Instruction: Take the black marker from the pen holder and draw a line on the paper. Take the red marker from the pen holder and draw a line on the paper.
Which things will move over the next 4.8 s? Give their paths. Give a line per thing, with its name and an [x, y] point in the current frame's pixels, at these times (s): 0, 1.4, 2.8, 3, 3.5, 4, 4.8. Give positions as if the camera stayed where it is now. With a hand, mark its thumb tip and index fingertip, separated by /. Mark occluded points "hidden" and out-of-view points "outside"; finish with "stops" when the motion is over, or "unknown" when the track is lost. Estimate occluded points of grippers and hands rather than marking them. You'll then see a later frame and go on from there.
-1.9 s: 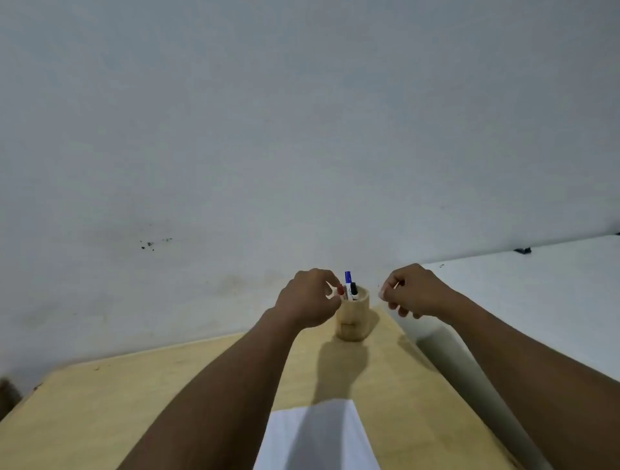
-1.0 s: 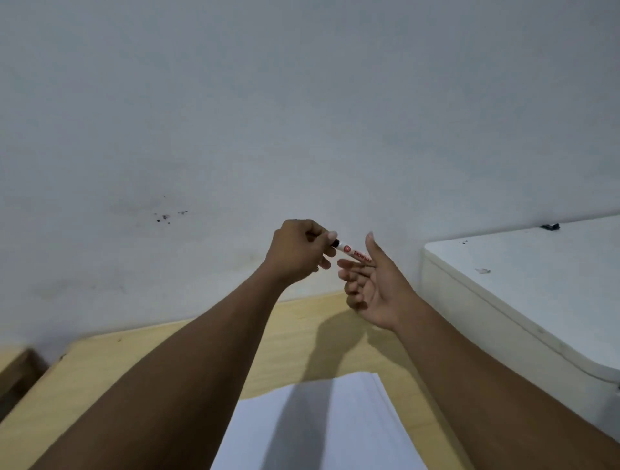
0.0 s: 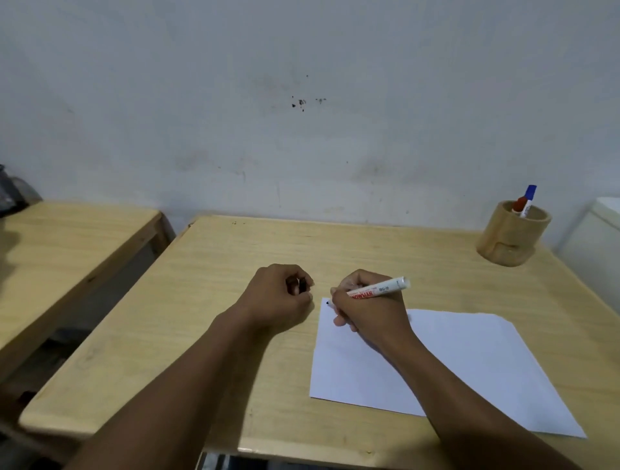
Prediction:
black marker: [372, 291] [517, 192] [516, 206] stops
red marker: [518, 206] hidden [510, 171] [458, 176] [378, 266] [366, 282] [498, 184]
black marker cap: [299, 285] [460, 194] [516, 201] stops
red marker cap: [519, 204] hidden hidden hidden [308, 281] [309, 285] [404, 191]
left hand: [305, 295]/[312, 290] [461, 190]/[456, 201] [517, 146]/[497, 155] [433, 157]/[414, 178] [317, 290]/[314, 285] [311, 299]/[314, 282] [410, 181]/[404, 186]
right hand: [334, 294]/[340, 300] [487, 179]/[483, 189] [513, 164]/[471, 190] [447, 160]/[439, 173] [344, 270]/[354, 277] [337, 285]/[342, 295] [474, 178]/[472, 181]

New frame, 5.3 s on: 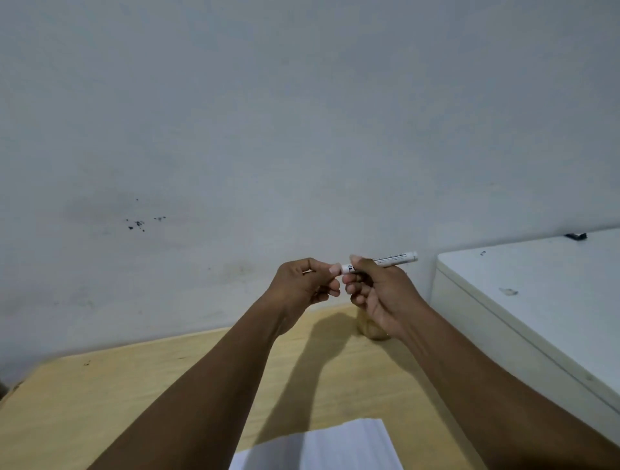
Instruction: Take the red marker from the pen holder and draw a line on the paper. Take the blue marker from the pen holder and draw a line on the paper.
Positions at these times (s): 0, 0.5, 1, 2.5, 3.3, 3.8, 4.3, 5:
red marker: [378, 263] [347, 272] [364, 274] stops
blue marker: [375, 273] [375, 273] [375, 273] [250, 330] [238, 381] [228, 419] [223, 425] [307, 308]
red marker cap: [299, 288] [335, 279] [366, 270] stops
blue marker cap: [376, 267] [376, 267] [376, 267] hidden hidden [158, 445] [157, 451] [231, 326]
left hand: [337, 269]/[335, 276] [333, 258]/[324, 261] [382, 255]/[376, 258] [205, 331]/[204, 333] [158, 439]/[157, 449] [165, 454]/[163, 458] outside/[175, 433] [225, 327]/[229, 332]
right hand: [349, 258]/[347, 270] [410, 262]/[413, 276] [404, 259]/[405, 268] [230, 325]/[229, 340] [190, 398]/[199, 408] [180, 444]/[197, 452] [173, 459]/[194, 459] [285, 307]/[279, 315]

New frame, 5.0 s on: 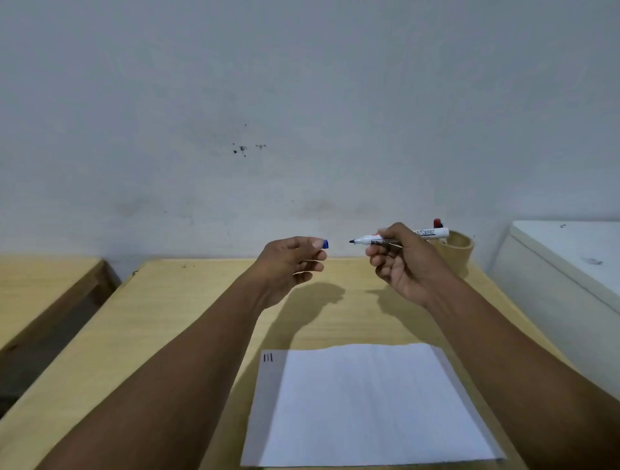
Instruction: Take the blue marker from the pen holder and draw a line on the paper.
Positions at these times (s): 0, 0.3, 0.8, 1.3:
blue marker: [399, 236] [432, 227] [425, 204] [454, 231]
blue marker cap: [325, 244] [383, 230] [419, 226] [452, 223]
left hand: [320, 244]/[323, 248] [379, 229]/[382, 233] [400, 196]/[398, 198] [459, 211]/[451, 204]
right hand: [377, 234]/[373, 239] [407, 221]/[404, 229] [450, 192]/[442, 229] [482, 216]/[479, 228]

